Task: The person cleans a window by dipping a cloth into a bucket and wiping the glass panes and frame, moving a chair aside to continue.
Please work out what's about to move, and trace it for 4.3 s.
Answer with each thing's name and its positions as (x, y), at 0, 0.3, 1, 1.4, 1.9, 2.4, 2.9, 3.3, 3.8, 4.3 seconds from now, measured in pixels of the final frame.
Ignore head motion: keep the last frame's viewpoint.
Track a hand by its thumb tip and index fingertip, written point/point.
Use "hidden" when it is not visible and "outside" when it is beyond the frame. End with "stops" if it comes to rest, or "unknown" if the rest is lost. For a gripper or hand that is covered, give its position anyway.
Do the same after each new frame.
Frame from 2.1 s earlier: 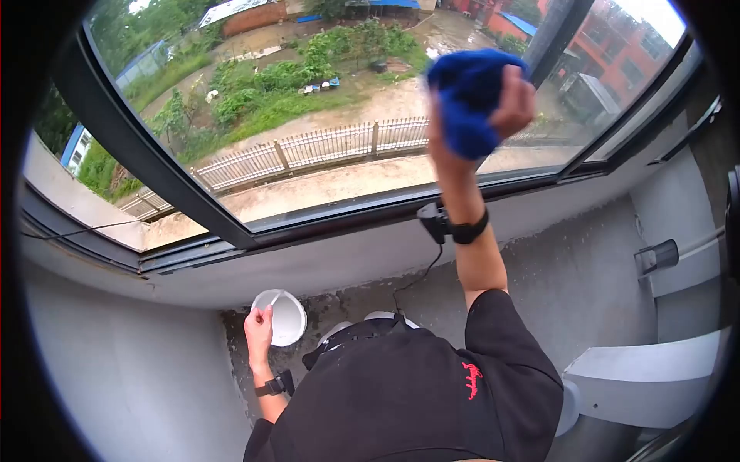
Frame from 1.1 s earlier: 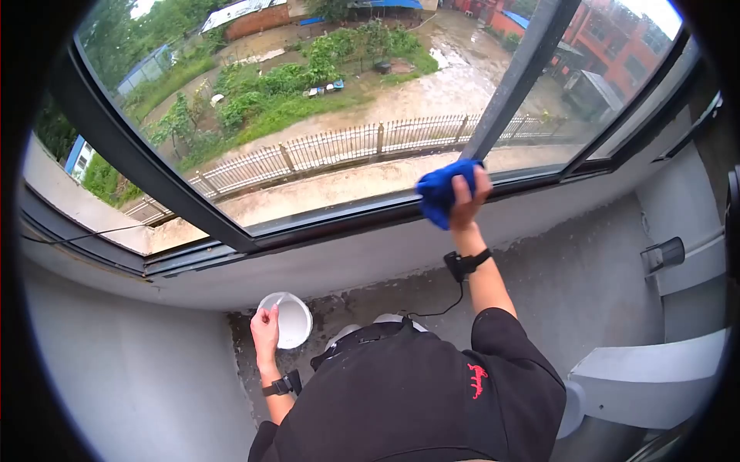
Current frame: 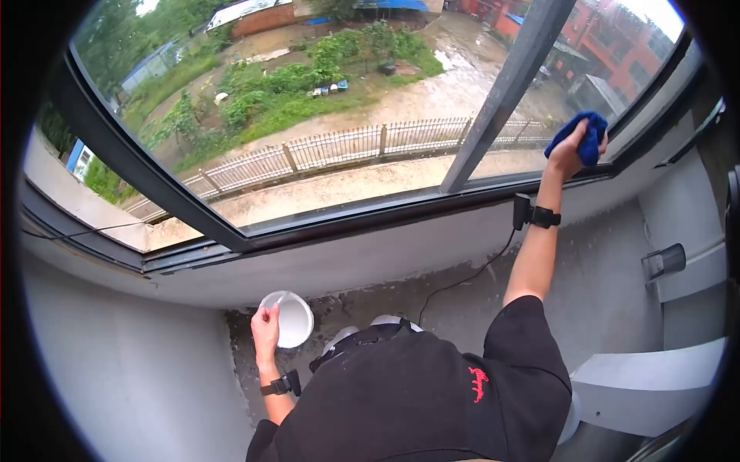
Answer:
blue cloth: (582, 136) (498, 68) (317, 125) (606, 105) (603, 133) outside (145, 169) (355, 99) (607, 144) (654, 67)
small white bucket: (287, 319) (282, 315) (280, 321) (290, 311) (290, 316) (271, 328) (262, 338) (283, 326) (313, 310) (302, 322)
left hand: (275, 305)/(271, 321) (269, 302)/(266, 318) (269, 302)/(265, 318) (279, 296)/(273, 312) (282, 301)/(276, 314) (267, 315)/(263, 329) (258, 324)/(255, 338) (277, 309)/(270, 323) (296, 291)/(291, 307) (285, 306)/(285, 310)
right hand: (583, 119)/(599, 130) (463, 51)/(537, 42) (311, 123)/(288, 115) (594, 87)/(625, 96) (605, 109)/(619, 129) outside (145, 186)/(106, 192) (352, 92)/(353, 56) (604, 125)/(620, 137) (636, 41)/(663, 53)

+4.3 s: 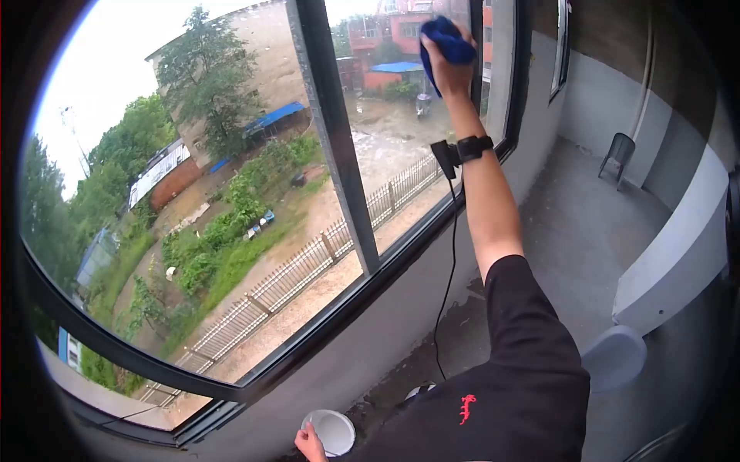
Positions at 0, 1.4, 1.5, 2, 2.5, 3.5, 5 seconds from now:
blue cloth: (447, 46) (448, 149) (459, 175) (366, 212) (221, 377) (453, 194) (226, 274)
small white bucket: (330, 433) (313, 446) (313, 447) (306, 452) (296, 459) (307, 446) (295, 441)
left hand: (308, 427)/(311, 431) (295, 436)/(304, 448) (296, 434)/(305, 446) (292, 437)/(301, 449) (288, 444)/(294, 456) (297, 437)/(302, 449) (279, 430)/(284, 443)
right hand: (419, 42)/(448, 25) (433, 140)/(458, 130) (452, 155)/(459, 152) (343, 210)/(377, 187) (221, 381)/(202, 384) (460, 164)/(449, 172) (218, 289)/(198, 278)

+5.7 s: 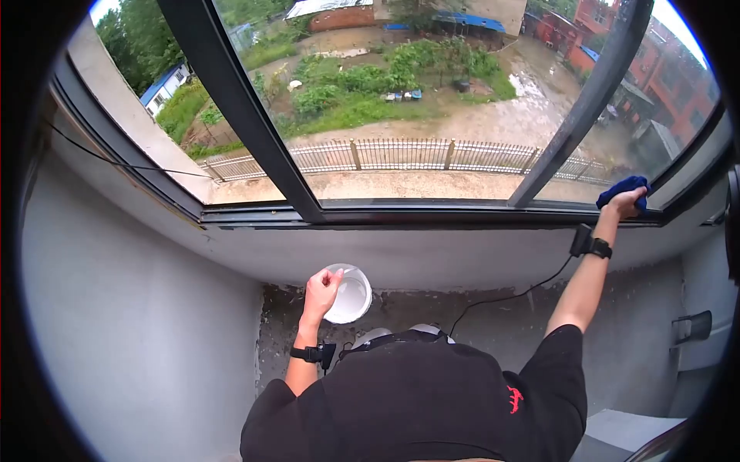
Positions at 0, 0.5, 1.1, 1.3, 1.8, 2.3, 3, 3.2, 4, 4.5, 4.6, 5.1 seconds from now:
blue cloth: (624, 193) (447, 137) (450, 202) (542, 200) (623, 208) (662, 141) (297, 94) (344, 143) (617, 180) (556, 51) (474, 38) (385, 107)
small white bucket: (345, 293) (332, 288) (330, 296) (339, 290) (346, 289) (341, 293) (323, 283) (325, 287) (346, 289) (343, 288) stops
left hand: (341, 271)/(330, 285) (327, 271)/(317, 286) (325, 275)/(317, 291) (333, 271)/(324, 287) (335, 267)/(331, 284) (331, 269)/(327, 286) (313, 260)/(308, 278) (314, 261)/(310, 279) (336, 266)/(330, 283) (336, 264)/(329, 281) stops
right hand: (643, 184)/(634, 190) (419, 141)/(438, 122) (432, 210)/(434, 199) (534, 197)/(559, 191) (634, 200)/(637, 205) (664, 124)/(676, 139) (258, 119)/(234, 94) (318, 160)/(299, 147) (625, 161)/(635, 173) (531, 33)/(589, 35) (448, 21)/(518, 2) (363, 109)/(355, 90)

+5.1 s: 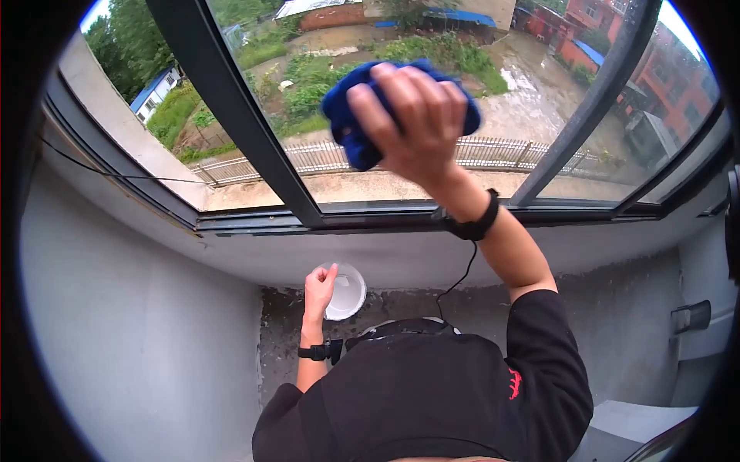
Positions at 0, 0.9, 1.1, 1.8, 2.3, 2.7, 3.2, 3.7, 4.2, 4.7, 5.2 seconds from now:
blue cloth: (393, 110) (664, 162) (657, 135) (305, 128) (610, 64) (666, 159) (660, 109) (314, 120) (490, 133) (673, 120) outside
small white bucket: (340, 291) (359, 292) (353, 293) (338, 302) (345, 294) (363, 292) (352, 295) (342, 293) (357, 296) (368, 295) (343, 302)
left hand: (334, 265)/(329, 282) (352, 266)/(344, 283) (349, 268)/(340, 285) (331, 279)/(325, 298) (342, 272)/(334, 290) (358, 268)/(348, 285) (352, 272)/(343, 288) (340, 270)/(333, 287) (355, 272)/(346, 289) (367, 274)/(355, 291) (343, 280)/(334, 297)
right hand: (369, 112)/(362, 92) (671, 147)/(671, 154) (663, 121)/(669, 135) (269, 144)/(253, 119) (594, 48)/(638, 55) (674, 147)/(672, 159) (658, 91)/(673, 110) (281, 140)/(259, 126) (465, 135)/(477, 116) (676, 92)/(692, 111) unknown

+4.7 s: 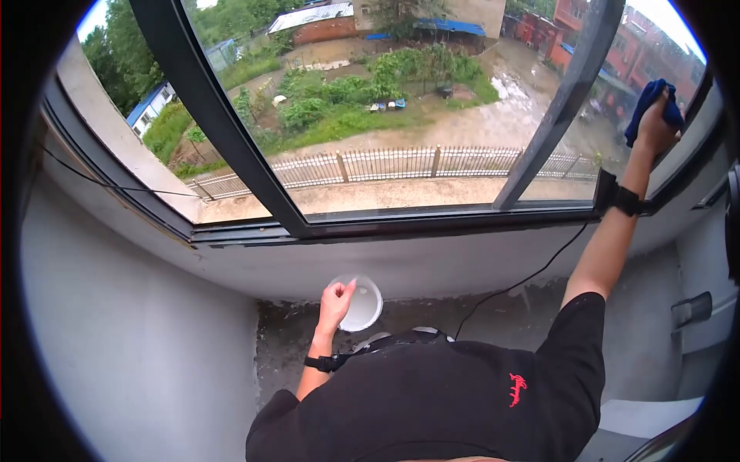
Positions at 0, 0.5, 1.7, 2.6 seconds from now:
blue cloth: (653, 110) outside (679, 100) outside
small white bucket: (356, 303) (332, 310) (347, 310) (341, 302)
left hand: (354, 282)/(344, 299) (331, 288)/(324, 305) (342, 287)/(333, 303) (346, 279)/(337, 292)

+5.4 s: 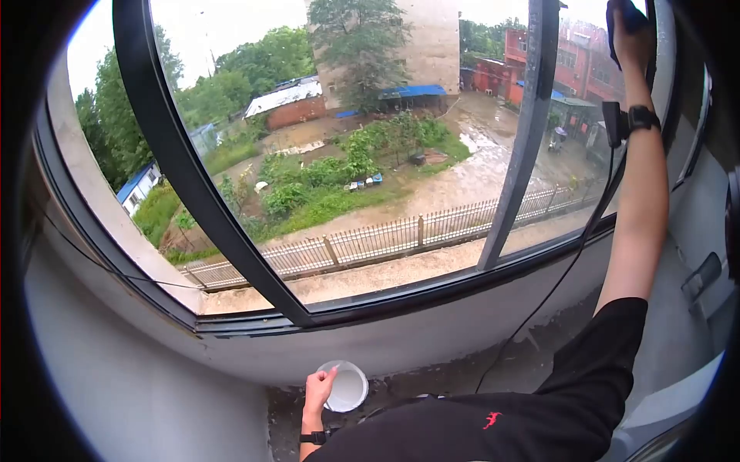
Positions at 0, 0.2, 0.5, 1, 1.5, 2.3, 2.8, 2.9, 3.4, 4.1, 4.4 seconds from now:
blue cloth: (626, 23) (636, 58) (621, 27) outside outside (625, 61) (297, 120) (282, 175) (543, 85) (537, 116) (375, 202)
right hand: (614, 8)/(632, 11) (626, 37)/(643, 43) (609, 0)/(622, 7) outside (265, 6)/outside (612, 41)/(635, 58) (272, 154)/(244, 123) (265, 199)/(233, 185) (523, 89)/(565, 65) (505, 116)/(560, 101) (348, 216)/(337, 211)

